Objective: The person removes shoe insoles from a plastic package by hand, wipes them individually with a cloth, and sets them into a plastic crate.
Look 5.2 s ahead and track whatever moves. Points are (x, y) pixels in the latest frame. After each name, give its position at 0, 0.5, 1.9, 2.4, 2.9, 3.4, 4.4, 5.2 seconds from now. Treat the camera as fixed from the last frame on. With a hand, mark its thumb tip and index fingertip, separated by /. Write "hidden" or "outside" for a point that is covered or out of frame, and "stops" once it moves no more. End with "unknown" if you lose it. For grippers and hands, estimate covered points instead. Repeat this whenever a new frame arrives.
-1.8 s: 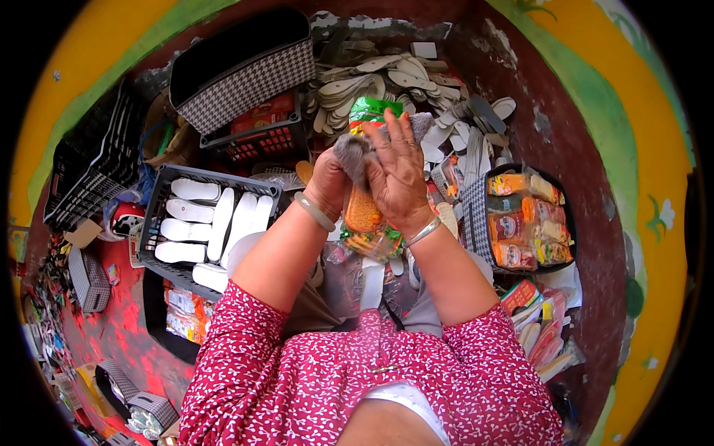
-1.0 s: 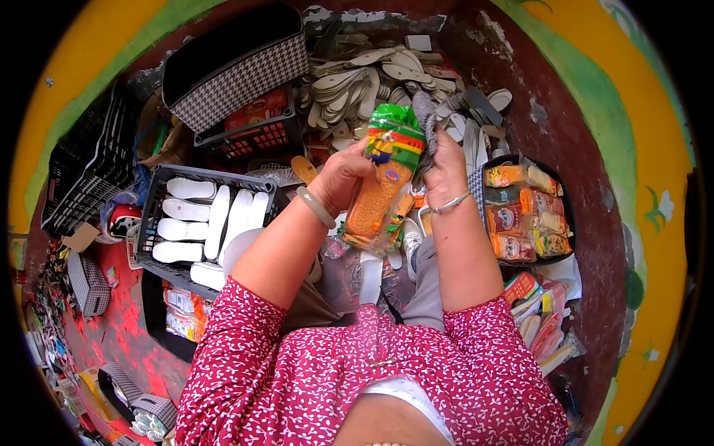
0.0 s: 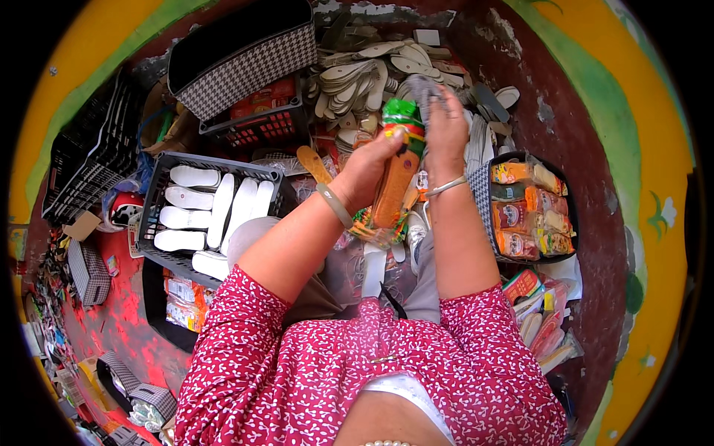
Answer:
grey wiping cloth: (423, 93) (355, 140) (401, 131) (427, 104) (401, 112) (416, 196) (495, 197) (486, 184)
packet of orange insoles with green striped top: (395, 167) (342, 113) (386, 174) (387, 160) (367, 136) (379, 126) (509, 172) hidden
left hand: (391, 126)/(415, 132) (334, 107)/(358, 106) (384, 140)/(408, 133) (374, 124)/(407, 122) (341, 99)/(377, 95) (357, 89)/(383, 90) (392, 138)/(400, 136) (386, 156)/(381, 153)
right hand: (429, 98)/(430, 87) (364, 149)/(351, 127) (421, 117)/(412, 101) (430, 114)/(417, 109) (413, 127)/(403, 105) (395, 156)/(390, 154) (497, 179)/(495, 181) (518, 143)/(506, 139)

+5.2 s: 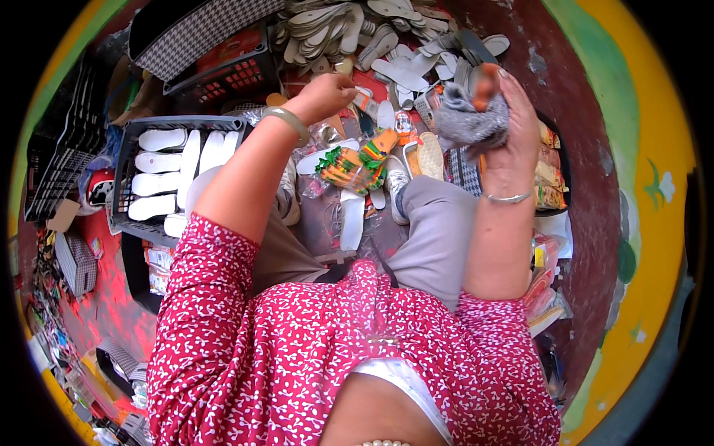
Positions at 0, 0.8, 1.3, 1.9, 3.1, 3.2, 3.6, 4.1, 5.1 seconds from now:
grey wiping cloth: (469, 118) (503, 140) (487, 135) (403, 130) (400, 128) (386, 122) (395, 120) (400, 123) (390, 121)
packet of orange insoles with green striped top: (379, 146) (386, 141) (390, 126) (386, 65) (321, 74) (339, 92) (343, 105) (352, 109) (344, 105)
left hand: (355, 92)/(351, 91) (382, 159)/(379, 145) (383, 143)/(384, 126) (371, 123)/(375, 55) (323, 69)/(333, 43) (343, 86)/(353, 55) (352, 99)/(367, 65) (354, 88)/(371, 69) (336, 55)/(360, 49)
right hand: (506, 73)/(492, 69) (537, 112)/(523, 102) (523, 109)/(508, 100) (381, 78)/(380, 53) (391, 80)/(385, 73) (383, 75)/(375, 69) (396, 77)/(391, 72) (398, 85)/(397, 80) (398, 73)/(399, 68)

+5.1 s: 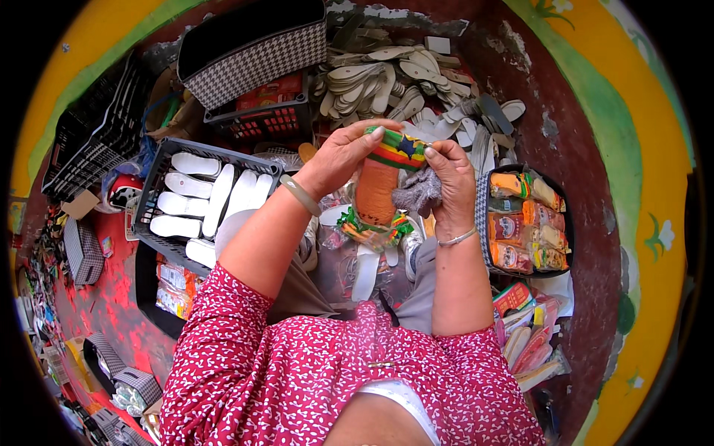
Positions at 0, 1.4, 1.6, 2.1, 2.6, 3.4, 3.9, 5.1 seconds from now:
grey wiping cloth: (418, 193) (397, 208) (402, 207) (403, 211) (360, 169) (399, 138) (426, 179) (384, 130)
packet of orange insoles with green striped top: (383, 176) (349, 134) (358, 129) (352, 126) (383, 129) (385, 201) (379, 178) (378, 201)
left hand: (382, 132)/(400, 127) (298, 90)/(317, 82) (317, 92)/(336, 84) (343, 108)/(351, 97) (359, 115)/(390, 123) (410, 184)/(415, 143) (384, 174)/(404, 136) (369, 130)/(393, 125)
right hand: (429, 152)/(431, 147) (392, 167)/(387, 166) (401, 165)/(393, 161) (409, 163)/(399, 163) (357, 177)/(366, 140) (394, 142)/(411, 115) (435, 134)/(425, 133) (379, 141)/(392, 111)

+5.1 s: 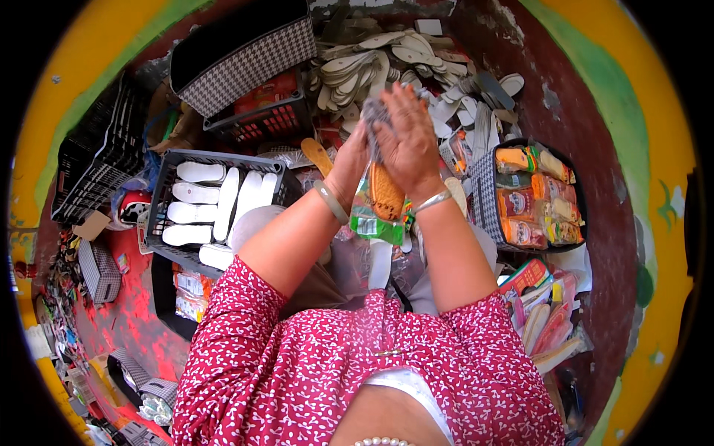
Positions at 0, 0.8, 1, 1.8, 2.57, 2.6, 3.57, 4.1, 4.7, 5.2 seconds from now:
grey wiping cloth: (377, 115) (387, 118) (349, 140) (330, 151) (442, 111) (428, 111) (419, 108) (341, 159) (388, 168) (463, 121)
packet of orange insoles with green striped top: (382, 187) (383, 170) (354, 120) (345, 103) (356, 101) (359, 102) (364, 111) (336, 91) (352, 102) (341, 108)
left hand: (364, 117)/(388, 109) (363, 112)/(387, 110) (337, 100)/(363, 102) (322, 101)/(365, 95) (321, 87)/(366, 76) (326, 90)/(367, 79) (345, 100)/(383, 91) (319, 90)/(339, 84) (324, 83)/(338, 67) (318, 84)/(332, 70)
right hand: (374, 126)/(383, 95) (390, 112)/(393, 99) (355, 142)/(355, 121) (336, 160)/(328, 136) (471, 104)/(466, 78) (448, 108)/(444, 80) (427, 109)/(427, 80) (338, 169)/(342, 133) (396, 135)/(391, 119) (486, 114)/(488, 99)

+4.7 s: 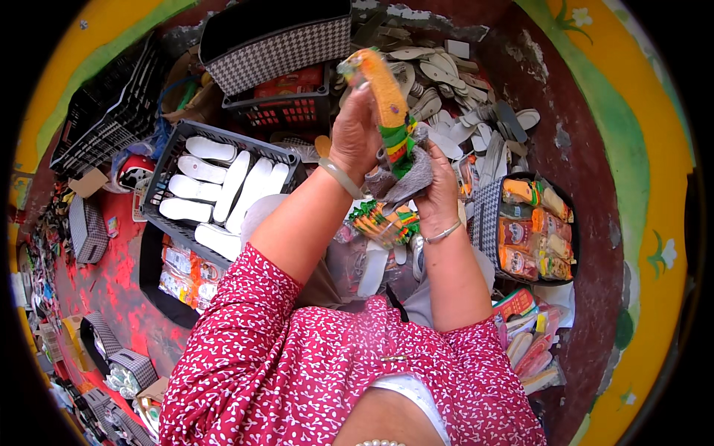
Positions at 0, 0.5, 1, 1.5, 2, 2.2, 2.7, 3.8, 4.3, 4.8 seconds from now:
grey wiping cloth: (406, 178) (485, 147) (399, 140) (431, 128) (425, 128) (392, 139) (417, 141) (480, 137) (372, 165) (399, 160)
packet of orange insoles with green striped top: (386, 109) (372, 113) (398, 161) (411, 187) (410, 188) (390, 130) (403, 137) (409, 165) (373, 111) (387, 109)
left hand: (364, 85)/(378, 73) (356, 84)/(369, 73) (389, 114)/(421, 119) (410, 134)/(428, 140) (410, 139)/(438, 140) (382, 111)/(411, 109) (391, 116)/(420, 112) (418, 151)/(429, 142) (365, 101)/(383, 99) (377, 94)/(392, 84)
right hand: (420, 149)/(417, 133) (508, 145)/(511, 130) (399, 149)/(409, 119) (432, 131)/(438, 111) (427, 128)/(442, 104) (398, 141)/(411, 110) (420, 137)/(432, 114) (497, 127)/(497, 112) (375, 159)/(394, 126) (397, 155)/(394, 141)

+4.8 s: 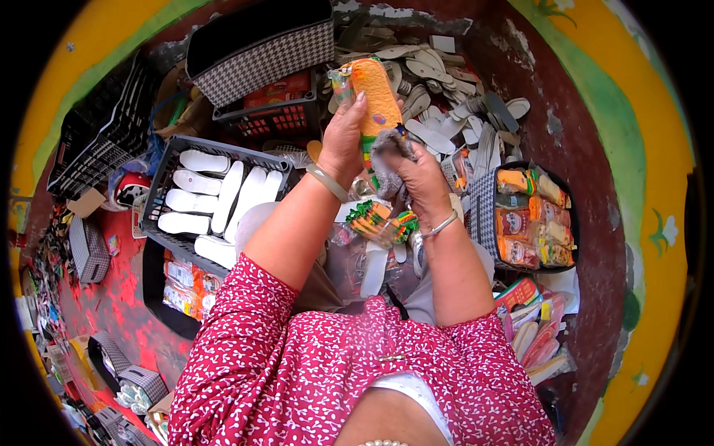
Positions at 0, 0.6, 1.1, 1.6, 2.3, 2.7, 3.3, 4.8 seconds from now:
grey wiping cloth: (389, 159) (433, 168) (386, 171) (364, 195) (402, 179) (418, 188) (520, 238) (476, 182)
packet of orange insoles with green striped top: (374, 109) (324, 98) (367, 108) (339, 109) (352, 109) (390, 134) (527, 201) (527, 207)
left hand: (363, 96)/(377, 85) (301, 73)/(319, 62) (358, 97)/(369, 87) (314, 84)/(323, 74) (333, 85)/(342, 74) (389, 115)/(396, 112) (412, 123)/(424, 123) (388, 186)/(385, 184)
right hand: (387, 154)/(383, 141) (438, 148)/(422, 142) (374, 168)/(370, 152) (357, 192)/(355, 174) (392, 173)/(389, 153) (402, 163)/(398, 158) (532, 209)/(529, 207) (505, 155)/(491, 148)

